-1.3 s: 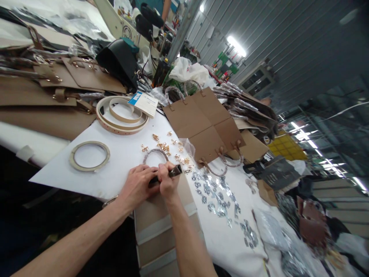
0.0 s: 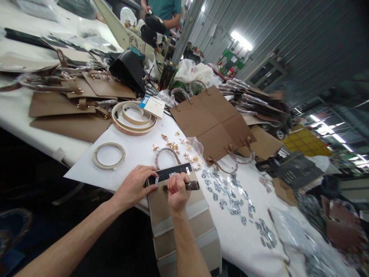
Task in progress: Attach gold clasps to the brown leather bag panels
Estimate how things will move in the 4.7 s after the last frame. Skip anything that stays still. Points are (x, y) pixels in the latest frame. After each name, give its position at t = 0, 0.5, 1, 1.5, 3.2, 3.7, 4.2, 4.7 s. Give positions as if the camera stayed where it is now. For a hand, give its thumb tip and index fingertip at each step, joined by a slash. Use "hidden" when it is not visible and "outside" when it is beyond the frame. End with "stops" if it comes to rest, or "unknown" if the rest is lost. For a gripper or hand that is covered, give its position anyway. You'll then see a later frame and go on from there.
dark metal pliers: (184, 185) (187, 186) (178, 183) (152, 178) (303, 226) hidden hidden hidden
cream adhesive tape strip: (59, 156) (59, 156) (59, 156) (59, 156) (59, 156) (59, 156) (43, 166) (56, 157)
right hand: (179, 174)/(179, 188) (177, 174)/(178, 188) (175, 174)/(175, 189) (157, 170)/(158, 184) (244, 204)/(247, 215) unknown

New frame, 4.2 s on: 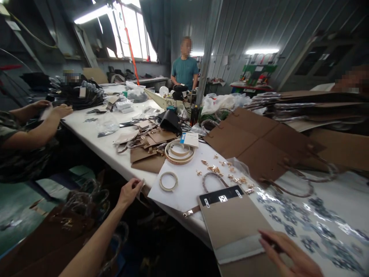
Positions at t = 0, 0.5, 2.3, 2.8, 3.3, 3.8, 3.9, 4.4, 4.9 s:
cream adhesive tape strip: (141, 189) (150, 181) hidden outside outside (152, 208) (169, 211) (203, 227) (189, 241)
left hand: (143, 181)/(141, 185) (154, 179)/(152, 180) unknown
right hand: (250, 245)/(249, 235) (177, 216)/(172, 207) unknown

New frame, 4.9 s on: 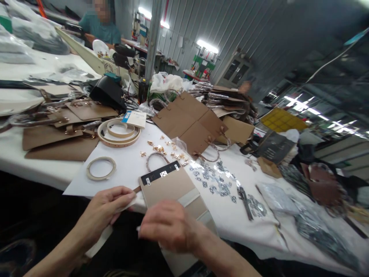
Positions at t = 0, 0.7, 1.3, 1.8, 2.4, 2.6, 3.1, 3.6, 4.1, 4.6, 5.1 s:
cream adhesive tape strip: (107, 233) (159, 191) (157, 192) (159, 190) (155, 194) (154, 195) (114, 237) (111, 250) (111, 247) (108, 240) hidden
left hand: (136, 194)/(134, 202) (165, 189)/(165, 192) (165, 188)/(165, 191) (162, 187)/(162, 181) (159, 193)/(162, 190) (159, 194)/(161, 199) (145, 195)/(147, 200) (148, 208)/(152, 208) (141, 205)/(146, 204) (128, 196)/(128, 183) (134, 199)/(138, 183)
right hand: (147, 232)/(140, 235) (178, 167)/(179, 166) (175, 168)/(175, 166) (177, 168)/(176, 167) (159, 194)/(156, 193) (159, 194)/(157, 194) (166, 199)/(165, 199) (149, 182)/(149, 182) (148, 181)/(147, 181) (148, 183)/(148, 176) (135, 207)/(130, 197)

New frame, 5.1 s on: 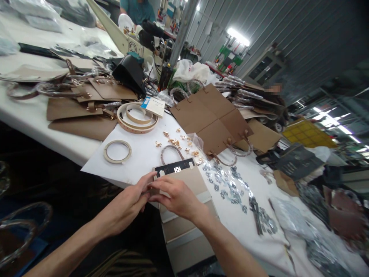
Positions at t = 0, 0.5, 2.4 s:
bag panel with beige backing and black edge strip: (187, 219) (187, 219) (181, 201)
left hand: (150, 190)/(155, 174) (160, 199)/(161, 206) (71, 158)/(67, 152)
right hand: (151, 199)/(148, 188) (163, 198)/(158, 198) (177, 169)/(174, 167)

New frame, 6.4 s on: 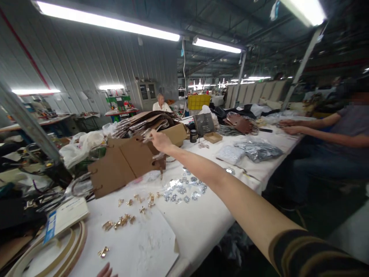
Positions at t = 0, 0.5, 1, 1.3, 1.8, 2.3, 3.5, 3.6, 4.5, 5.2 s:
brown leather bag panel with wrapped handles: (127, 162) (146, 173) (190, 198) (215, 223) (201, 198) hidden (201, 211) stops
small gold clasp: (104, 252) (104, 252) (104, 252) (104, 252) (104, 252) (104, 252) (104, 252) (104, 252) (104, 252) (112, 273)

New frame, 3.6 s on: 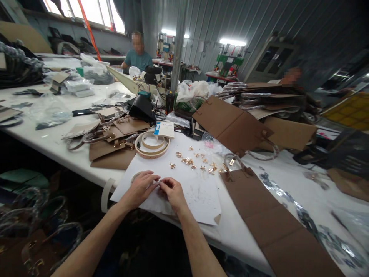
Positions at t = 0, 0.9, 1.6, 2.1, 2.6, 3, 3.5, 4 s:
small gold clasp: (172, 165) (172, 165) (177, 180) (182, 198) (182, 226) (185, 235) (184, 229) (191, 227)
left hand: (155, 185)/(160, 179) (158, 181)/(158, 183) (178, 164)/(172, 164) (187, 196)/(186, 197) (194, 237)/(195, 236) (199, 243)/(192, 249) (196, 232)/(193, 238) (196, 232)/(200, 222)
right hand: (159, 183)/(159, 183) (161, 186)/(160, 184) (186, 188)/(194, 182) (187, 204)/(196, 189) (195, 237)/(191, 204) (198, 246)/(191, 210) (199, 241)/(199, 236) (198, 232)/(199, 232)

